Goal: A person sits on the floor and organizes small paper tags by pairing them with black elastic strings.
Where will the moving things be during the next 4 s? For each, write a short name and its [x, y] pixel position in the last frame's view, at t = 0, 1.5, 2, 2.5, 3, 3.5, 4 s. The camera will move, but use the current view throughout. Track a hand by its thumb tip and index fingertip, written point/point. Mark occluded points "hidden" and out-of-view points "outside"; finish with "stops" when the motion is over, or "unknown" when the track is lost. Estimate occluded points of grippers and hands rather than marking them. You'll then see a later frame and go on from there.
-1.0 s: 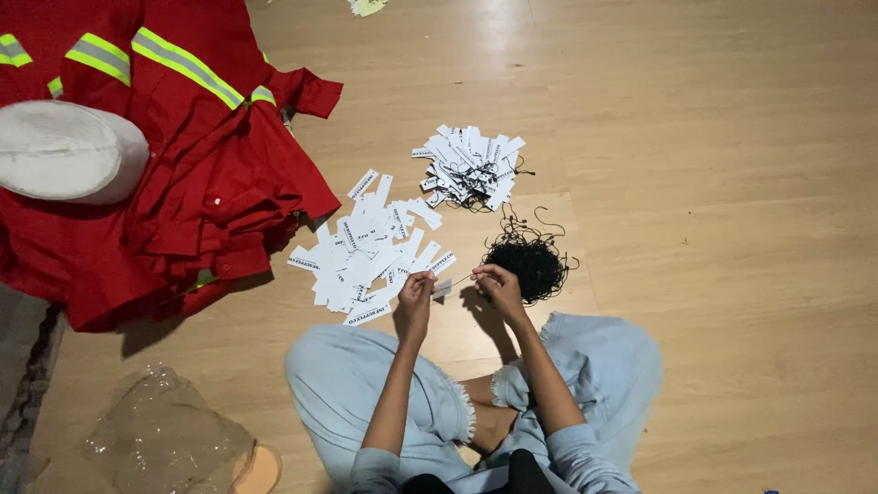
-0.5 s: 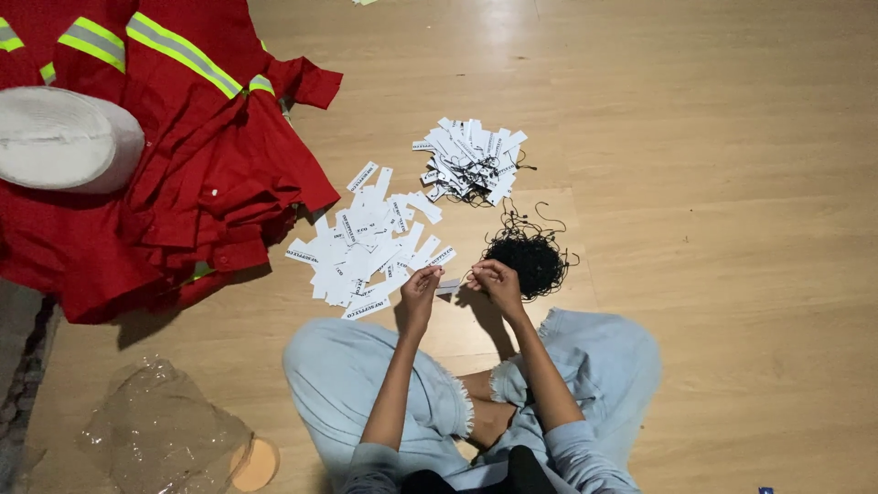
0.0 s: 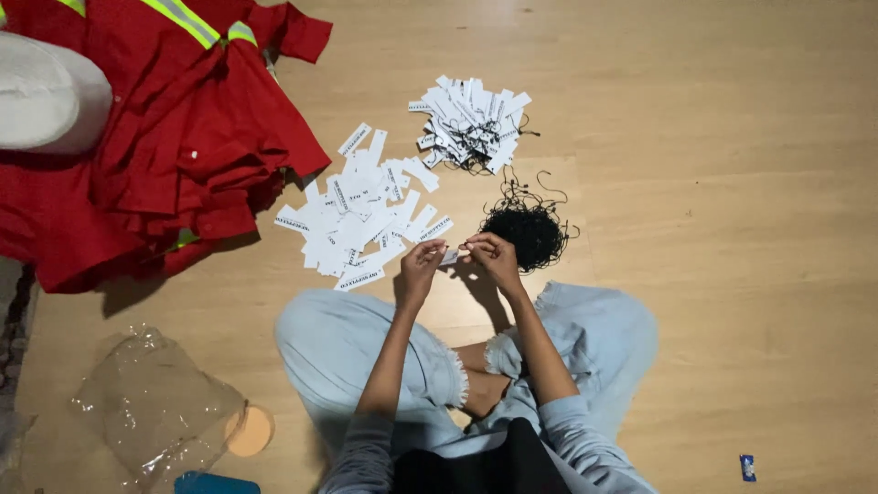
white paper tag with black string: [450, 257] [450, 268] [450, 269] [453, 269] [463, 267] [451, 225] [496, 88]
left hand: [445, 250]/[442, 241] [452, 256]/[444, 250] [452, 255]/[445, 250] [453, 260]/[446, 250] [467, 267]/[465, 261] [450, 251]/[442, 234] [463, 253]/[452, 234]
right hand: [465, 246]/[466, 235] [462, 253]/[462, 245] [459, 255]/[459, 248] [456, 258]/[451, 251] [468, 247]/[467, 240] [464, 172]/[468, 169] [490, 111]/[499, 113]

